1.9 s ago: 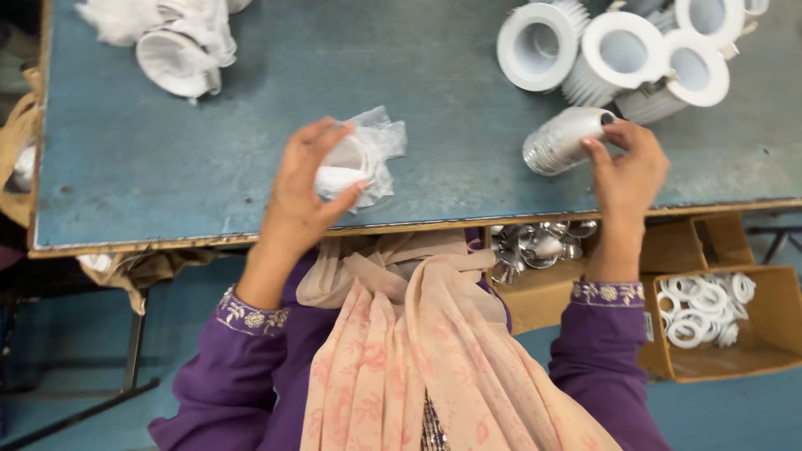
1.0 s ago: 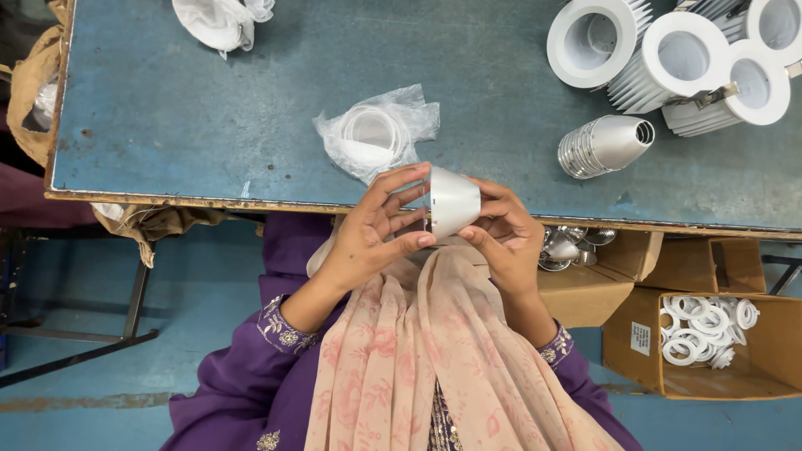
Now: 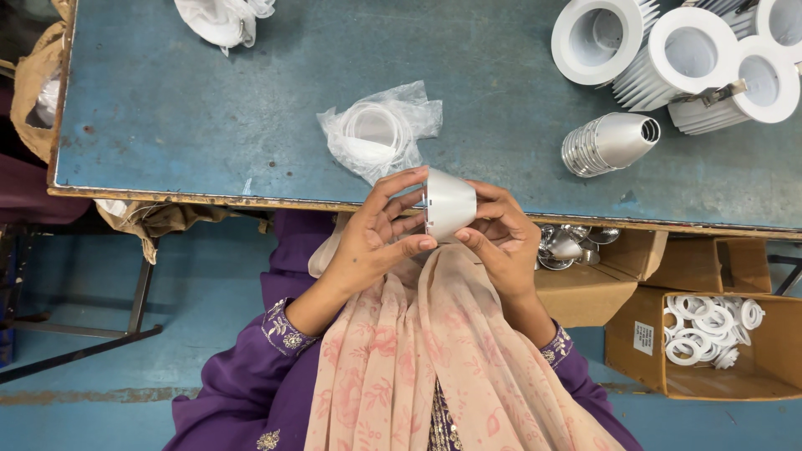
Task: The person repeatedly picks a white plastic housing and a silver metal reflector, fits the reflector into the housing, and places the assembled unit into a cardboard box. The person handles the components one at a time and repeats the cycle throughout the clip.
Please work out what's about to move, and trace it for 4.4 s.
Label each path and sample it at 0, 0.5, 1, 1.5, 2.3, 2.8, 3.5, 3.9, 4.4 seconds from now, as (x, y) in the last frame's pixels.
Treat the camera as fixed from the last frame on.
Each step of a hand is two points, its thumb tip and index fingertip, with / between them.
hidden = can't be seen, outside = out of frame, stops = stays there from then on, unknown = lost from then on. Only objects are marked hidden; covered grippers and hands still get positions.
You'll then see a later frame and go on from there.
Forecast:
silver reflector cup: (449, 204) (447, 204) (441, 207) (428, 217) (430, 223) (429, 226) (427, 235) (436, 239) (432, 250)
clear round lens: (425, 204) (424, 204) (419, 207) (419, 218) (420, 225) (416, 229) (418, 238) (433, 251) (430, 266)
left hand: (430, 248)/(420, 175) (430, 248)/(421, 177) (428, 246)/(417, 176) (435, 254)/(421, 179) (429, 263)/(418, 197) (427, 268)/(414, 195) (428, 275)/(424, 213) (424, 278)/(403, 205) (421, 271)/(421, 225)
right hand: (460, 230)/(465, 215) (460, 230)/(466, 215) (454, 233)/(473, 204) (428, 249)/(443, 187) (427, 268)/(448, 198) (442, 253)/(446, 202) (442, 278)/(439, 218) (438, 254)/(456, 221) (430, 277)/(440, 252)

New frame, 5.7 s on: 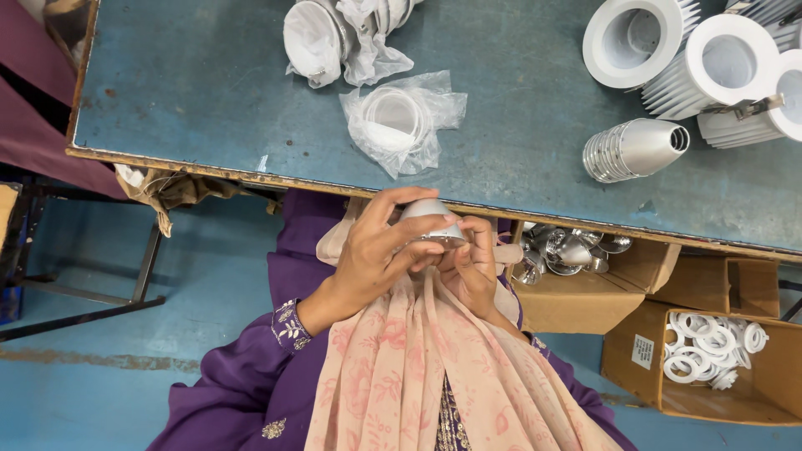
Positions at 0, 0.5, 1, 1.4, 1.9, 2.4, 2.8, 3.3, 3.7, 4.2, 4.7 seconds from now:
silver reflector cup: (432, 223) (440, 245) (559, 259) (572, 260) hidden hidden hidden hidden hidden hidden hidden
silver reflector cup: (655, 144) (655, 144) (655, 144) (655, 144) (655, 144) (667, 143) (709, 141) (481, 192) (530, 205) (491, 215) (471, 221)
clear round lens: (435, 238) (440, 249) (559, 259) hidden hidden hidden hidden hidden hidden hidden hidden
clear round lens: hidden hidden hidden hidden hidden (408, 124) (400, 130) (406, 159) (444, 212) (438, 226) (438, 225)
left hand: (438, 249)/(446, 218) (442, 239)/(450, 223) (457, 241)/(463, 204) (394, 185)/(392, 158) (415, 152)/(411, 90) (407, 162)/(411, 106) (423, 165)/(419, 96) (405, 177)/(385, 118) (426, 224)/(431, 184) (440, 258)/(447, 188) (441, 270)/(446, 198)
right hand: (466, 250)/(460, 228) (473, 259)/(462, 220) (565, 266)/(575, 258) (579, 254)/(574, 248) (639, 250)/(645, 246) (652, 155)/(685, 143) (688, 159)/(717, 164) (519, 206)/(504, 197) (552, 232)/(518, 203) (519, 230)/(496, 195) (480, 248)/(492, 242)

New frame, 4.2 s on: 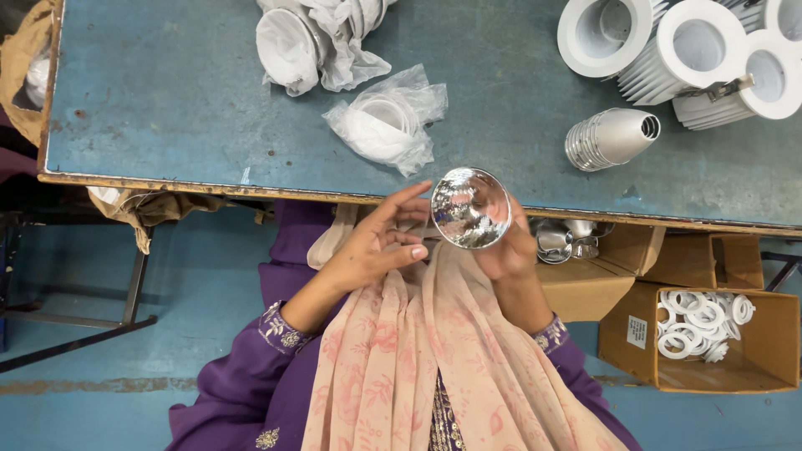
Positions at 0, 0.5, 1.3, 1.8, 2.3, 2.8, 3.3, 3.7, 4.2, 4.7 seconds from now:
silver reflector cup: (471, 208) (450, 216) (446, 219) (444, 219) (442, 222) (443, 222) (442, 224) (440, 225) (415, 224) (435, 219)
clear round lens: (420, 223) (420, 222) (426, 222) (422, 223) (423, 224) (423, 225) (422, 226) (420, 227) (413, 224) (438, 227)
left hand: (425, 254)/(427, 183) (425, 266)/(426, 194) (431, 271)/(433, 205) (427, 269)/(427, 204) (428, 272)/(428, 207) (428, 274)/(429, 209) (429, 273)/(430, 210) (429, 273)/(430, 208) (429, 263)/(431, 208) (426, 256)/(396, 176)
right hand: (501, 221)/(477, 187) (463, 242)/(475, 235) (460, 243)/(468, 237) (457, 243)/(465, 237) (456, 245)/(464, 239) (456, 247)/(463, 239) (456, 247)/(464, 241) (454, 246)/(463, 240) (426, 260)/(435, 193) (445, 234)/(448, 193)

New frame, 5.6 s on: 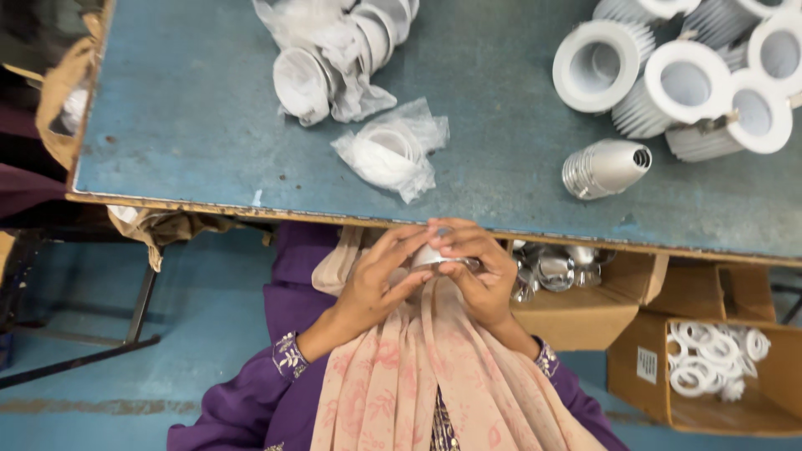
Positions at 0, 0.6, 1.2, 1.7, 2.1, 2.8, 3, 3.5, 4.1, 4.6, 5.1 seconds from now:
silver reflector cup: (439, 254) (418, 250) (425, 263) (499, 272) (589, 266) hidden hidden hidden hidden hidden hidden
clear round lens: (444, 262) (418, 253) (425, 267) (496, 273) (589, 266) hidden hidden hidden hidden hidden hidden
plastic bag of clear lenses: (391, 149) (391, 149) (391, 149) (391, 149) (391, 149) (389, 147) (402, 157) (401, 154) (416, 155) (402, 156) (402, 156)
left hand: (428, 276)/(432, 230) (430, 260)/(424, 230) (441, 275)/(434, 249) (448, 246)/(462, 235) (447, 266)/(453, 256) (421, 206)/(423, 157) (399, 211)/(397, 196) (386, 170)/(384, 158) (408, 191)/(405, 130) (401, 188)/(408, 136) (399, 189)/(403, 132)
right hand: (442, 267)/(447, 256) (442, 272)/(435, 236) (436, 284)/(436, 232) (510, 270)/(508, 254) (595, 254)/(587, 248) (568, 267)/(566, 263) (561, 266)/(558, 259) (402, 202)/(406, 181) (405, 256)/(403, 250) (618, 176)/(651, 159) (625, 170)/(642, 161)

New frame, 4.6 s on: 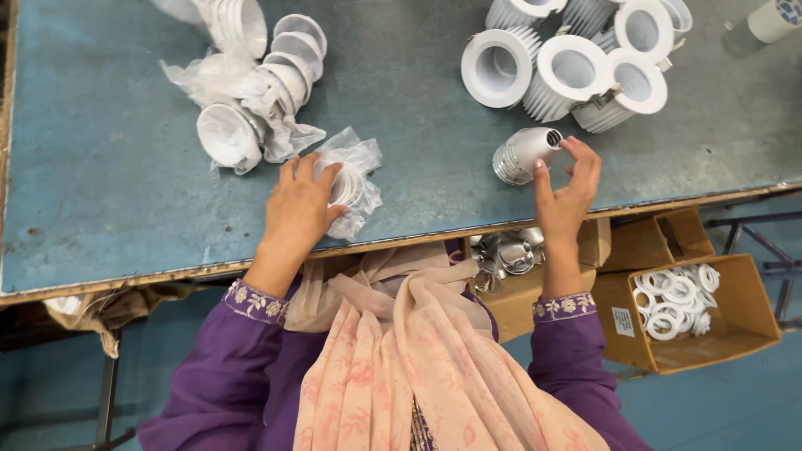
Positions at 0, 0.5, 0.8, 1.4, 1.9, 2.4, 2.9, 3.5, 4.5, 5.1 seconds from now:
silver reflector cup: (536, 148) (540, 150) (576, 131) (443, 185) (444, 184) (385, 230) (385, 236) (383, 242) (366, 254) (384, 252)
clear round lens: hidden (336, 186) (330, 188) (373, 219) (400, 264) (359, 234) (364, 240) (363, 246) (364, 254) (387, 262)
left hand: (344, 213)/(339, 164) (343, 215)/(335, 159) (349, 217)/(330, 156) (341, 225)/(357, 198) (405, 293)/(398, 226) (367, 277)/(350, 209) (368, 279)/(357, 215) (367, 282)/(361, 216) (386, 289)/(393, 255) (379, 274)/(367, 229)
right hand: (539, 163)/(562, 143) (547, 156)/(558, 145) (581, 149)/(598, 149) (464, 206)/(441, 186) (472, 215)/(453, 201) (408, 247)/(412, 241) (405, 254)/(410, 245) (402, 268)/(412, 256) (375, 287)/(375, 223) (396, 266)/(398, 228)

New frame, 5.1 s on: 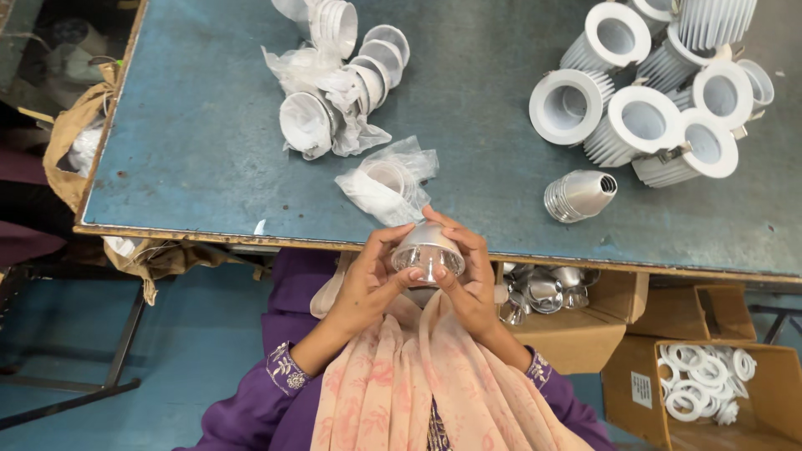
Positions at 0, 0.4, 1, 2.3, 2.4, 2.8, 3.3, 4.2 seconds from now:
silver reflector cup: (427, 253) (433, 253) (413, 238) (425, 254) (452, 272) (590, 305) (545, 320) (545, 320)
clear round lens: (427, 263) (431, 264) (414, 252) (425, 254) (453, 270) (590, 303) (545, 320) (545, 320)
plastic bag of clear lenses: (387, 180) (387, 180) (387, 180) (387, 180) (387, 180) (387, 180) (381, 184) (398, 199)
left hand: (418, 274)/(413, 228) (417, 273)/(418, 233) (413, 260)/(409, 228) (397, 237)/(407, 225) (420, 257)/(429, 243) (391, 236)/(403, 244) (394, 196)/(379, 142) (388, 227)/(389, 172)
right hand: (438, 268)/(445, 232) (431, 267)/(437, 252) (441, 259)/(446, 241) (431, 287)/(437, 239) (449, 295)/(449, 250) (587, 313)/(585, 304) (567, 287)/(573, 277) (406, 236)/(429, 194)

